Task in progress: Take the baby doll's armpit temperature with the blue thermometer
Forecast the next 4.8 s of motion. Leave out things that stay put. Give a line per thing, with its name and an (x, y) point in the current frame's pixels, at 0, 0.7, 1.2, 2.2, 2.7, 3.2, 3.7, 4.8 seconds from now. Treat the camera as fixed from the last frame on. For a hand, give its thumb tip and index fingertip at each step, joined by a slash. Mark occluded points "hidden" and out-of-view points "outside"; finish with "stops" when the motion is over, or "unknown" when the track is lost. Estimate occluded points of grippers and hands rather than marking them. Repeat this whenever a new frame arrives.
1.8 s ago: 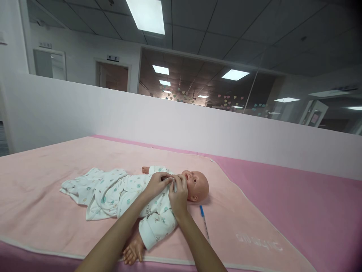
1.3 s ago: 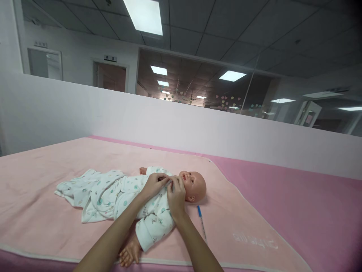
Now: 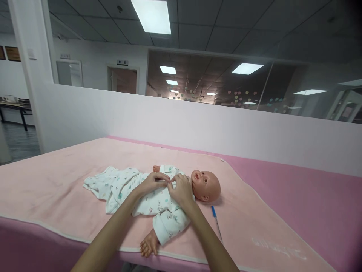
left hand: (170, 184)/(172, 183) (168, 184)/(171, 180) (169, 183)/(172, 181) (169, 182)/(171, 180) (169, 181)/(171, 180) (168, 181)/(170, 182) (160, 195)/(166, 183) (155, 183)/(155, 187)

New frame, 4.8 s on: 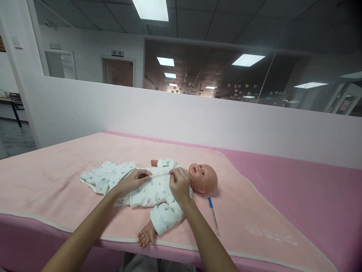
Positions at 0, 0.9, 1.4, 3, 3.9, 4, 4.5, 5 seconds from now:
blue-capped pen-like thermometer: (214, 215) (214, 215) (214, 215) (213, 189) hidden hidden hidden hidden
left hand: (153, 177)/(153, 180) (152, 180)/(152, 181) (152, 179)/(152, 180) (172, 162)/(171, 168) (167, 165)/(170, 161) (166, 166)/(168, 164) (167, 170)/(164, 168) (170, 172)/(166, 166)
right hand: (175, 175)/(169, 174) (174, 175)/(169, 174) (175, 175)/(169, 174) (222, 195)/(223, 192) unknown

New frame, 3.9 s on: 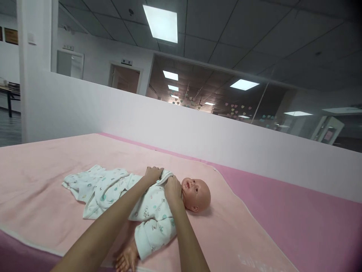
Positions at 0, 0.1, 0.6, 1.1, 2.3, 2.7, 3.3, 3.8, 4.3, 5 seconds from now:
left hand: (159, 177)/(164, 172) (158, 177)/(161, 176) (159, 182)/(156, 180) (162, 185)/(158, 177) (163, 185)/(158, 175) (163, 184)/(158, 175) (163, 183)/(159, 174) (173, 188)/(172, 186) (164, 171)/(166, 176) (159, 165)/(168, 170)

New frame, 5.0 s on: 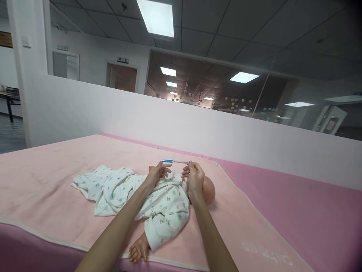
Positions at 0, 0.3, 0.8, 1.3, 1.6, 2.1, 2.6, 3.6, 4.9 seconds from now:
blue-capped pen-like thermometer: (176, 162) (174, 163) (218, 234) (214, 232) stops
left hand: (164, 163)/(172, 167) (161, 161)/(165, 163) (180, 177)/(183, 175) (179, 184)/(183, 180) (177, 180)/(182, 178) (180, 182)/(184, 180) (181, 183)/(185, 182) (178, 187)/(181, 185) (174, 190)/(181, 179)
right hand: (193, 162)/(188, 167) (189, 164)/(185, 169) (232, 242)/(231, 240) (202, 211)/(204, 205) (178, 186)/(176, 179) (184, 184)/(180, 181) (184, 185)/(180, 181) (184, 186)/(179, 182) (183, 189)/(176, 185)

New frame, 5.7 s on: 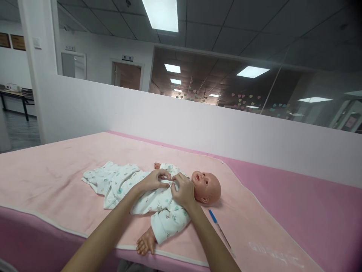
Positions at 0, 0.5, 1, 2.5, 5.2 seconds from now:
left hand: (169, 186)/(171, 181) (166, 186)/(172, 184) (166, 185)/(170, 183) (168, 184)/(170, 183) (175, 219)/(179, 211)

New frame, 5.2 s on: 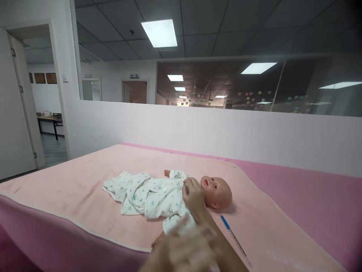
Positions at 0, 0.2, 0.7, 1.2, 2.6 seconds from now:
left hand: (183, 224)/(187, 217) (164, 185)/(168, 186) (167, 195)/(170, 188) (164, 195)/(167, 181) (164, 197)/(168, 194)
right hand: (185, 187)/(181, 187) (170, 191)/(168, 189) (170, 191)/(170, 192) stops

